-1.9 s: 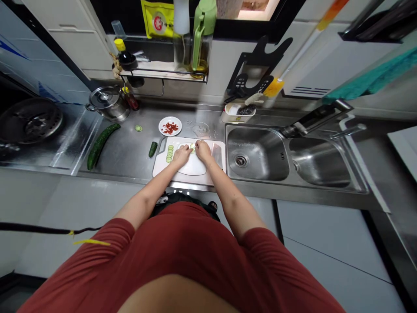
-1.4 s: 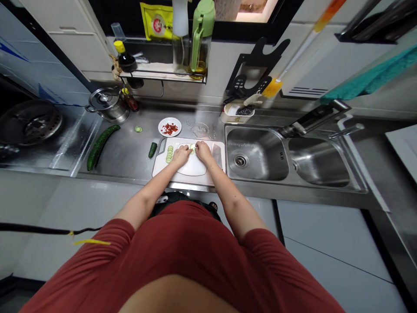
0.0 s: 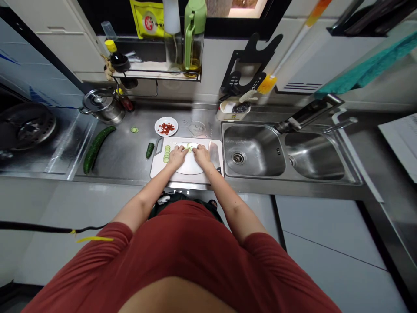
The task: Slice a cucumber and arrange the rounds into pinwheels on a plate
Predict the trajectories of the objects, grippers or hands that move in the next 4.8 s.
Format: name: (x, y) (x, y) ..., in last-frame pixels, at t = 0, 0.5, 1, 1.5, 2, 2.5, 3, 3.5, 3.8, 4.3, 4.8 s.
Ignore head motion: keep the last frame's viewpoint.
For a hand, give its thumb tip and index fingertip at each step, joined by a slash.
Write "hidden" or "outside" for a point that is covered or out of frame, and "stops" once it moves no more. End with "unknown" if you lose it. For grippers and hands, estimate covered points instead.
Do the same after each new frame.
thin cucumber slice: (166, 160) (166, 160) (166, 160) (166, 160) (166, 160) (166, 160) (166, 160) (164, 162) (164, 162) (164, 159) (190, 163)
left hand: (186, 154)/(189, 150) (186, 153)/(190, 150) (186, 152)/(190, 150) (187, 153)/(190, 150) (186, 152)/(190, 149) (167, 153)/(169, 149) (166, 162)/(162, 160) (166, 162)/(162, 161) (166, 162)/(163, 161) (167, 159)/(166, 158) (188, 164)/(186, 162)
right hand: (195, 152)/(193, 151) (194, 149)/(192, 149) (195, 149)/(193, 149) (195, 149)/(193, 148) (196, 152)/(194, 150) (201, 160)/(198, 158) (203, 164)/(199, 162) (202, 166)/(199, 164) (203, 166)/(200, 164) (202, 166)/(199, 164) (194, 164)/(193, 160)

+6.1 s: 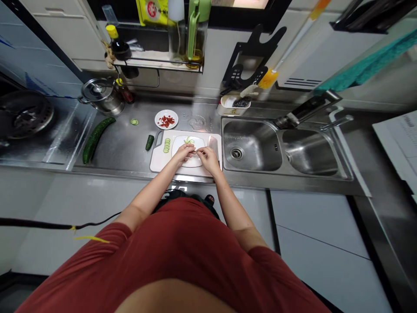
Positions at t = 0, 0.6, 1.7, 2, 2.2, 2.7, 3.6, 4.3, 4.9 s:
left hand: (197, 147)/(194, 146) (197, 149)/(195, 143) (196, 148)/(199, 144) (196, 147)/(200, 144) (196, 148)/(199, 146) (198, 148)/(200, 147) (198, 148)/(199, 147) (190, 146)/(191, 144) (188, 143)/(188, 142)
right hand: (199, 152)/(196, 152) (200, 151)/(199, 152) (200, 150)/(201, 150) (200, 150)/(201, 150) (200, 150)/(201, 150) (202, 152)/(200, 151) (200, 152)/(198, 150) (200, 150)/(198, 148) (192, 145)/(191, 144)

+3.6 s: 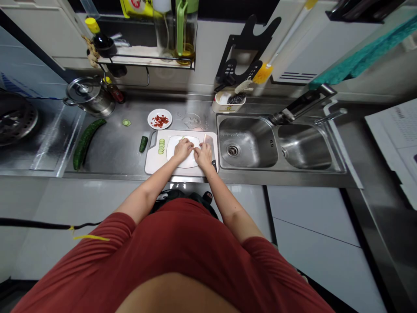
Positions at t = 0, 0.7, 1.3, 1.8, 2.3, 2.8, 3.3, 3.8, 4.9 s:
left hand: (193, 147)/(194, 147) (185, 146)/(185, 144) (182, 143)/(183, 142) stops
right hand: (196, 151)/(193, 150) (195, 150)/(193, 148) (187, 145)/(185, 144) (187, 146)/(185, 144) (186, 146)/(183, 144) (186, 147)/(183, 145) (188, 145)/(186, 143) stops

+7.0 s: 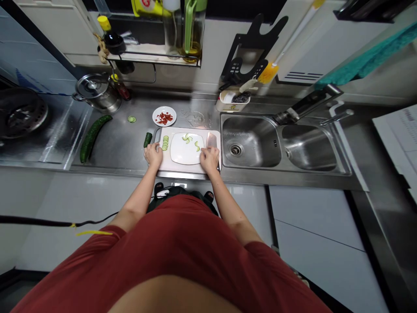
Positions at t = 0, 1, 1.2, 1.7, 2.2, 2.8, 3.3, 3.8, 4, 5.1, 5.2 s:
thin cucumber slice: (165, 148) (165, 148) (165, 148) (165, 148) (163, 147) (163, 148) (171, 139) (181, 136) (182, 136) (187, 130) (187, 130)
left hand: (158, 148)/(159, 145) (160, 149)/(160, 147) (162, 149)/(160, 148) (164, 149)/(161, 149) (164, 149)/(162, 148) (165, 150)/(163, 148) (173, 140)/(168, 138) (185, 139)/(178, 132) (186, 139)/(178, 131) (191, 133)/(187, 124) (191, 134)/(186, 123)
right hand: (203, 154)/(201, 150) (199, 153)/(197, 150) (199, 154)/(197, 150) (201, 156)/(198, 152) (198, 159)/(195, 156) (198, 159)/(195, 156) (194, 149)/(191, 144) (184, 132)/(183, 132) (185, 131)/(185, 135) (193, 129)/(193, 132) (192, 129)/(193, 132)

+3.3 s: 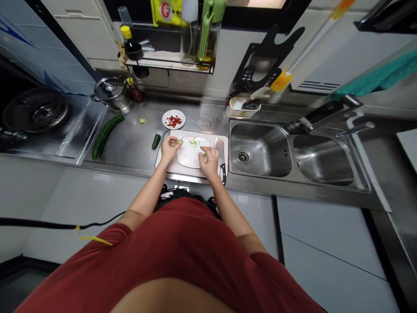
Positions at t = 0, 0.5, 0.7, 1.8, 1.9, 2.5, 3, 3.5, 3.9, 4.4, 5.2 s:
thin cucumber slice: (180, 142) (190, 140) (191, 140) (197, 134) (197, 134) (197, 134) (203, 143) (204, 149) stops
left hand: (181, 143)/(177, 140) (194, 142)/(187, 135) (195, 142)/(188, 134) (201, 137)/(197, 128) (201, 138)/(196, 127) (199, 137)/(197, 128) (201, 145)/(201, 142) (200, 150)/(202, 149) (200, 150)/(201, 149) (202, 153)/(204, 154) (201, 154)/(205, 152)
right hand: (202, 153)/(199, 148) (194, 136)/(192, 135) (194, 135)/(194, 139) (203, 133)/(202, 136) (202, 134)/(202, 136) (202, 134)/(202, 137) (206, 143)/(205, 145) (207, 148)/(207, 148) (207, 148)/(207, 148) (208, 148)/(207, 149) (211, 150)/(213, 150)

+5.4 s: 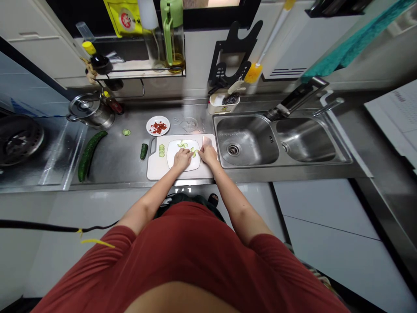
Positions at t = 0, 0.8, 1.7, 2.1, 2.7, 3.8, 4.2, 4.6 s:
left hand: (190, 157)/(194, 154) (193, 155)/(195, 154) (192, 154)/(192, 153) (192, 154)/(192, 152) (192, 154)/(194, 153) (182, 155)/(184, 152) (159, 157)/(157, 154) (162, 157)/(159, 156)
right hand: (199, 151)/(201, 151) (201, 152)/(201, 152) (197, 153)/(201, 151) (197, 153)/(201, 152) (200, 151)/(201, 152) (202, 156)/(200, 156) (206, 165)/(203, 164) (204, 164)/(202, 163)

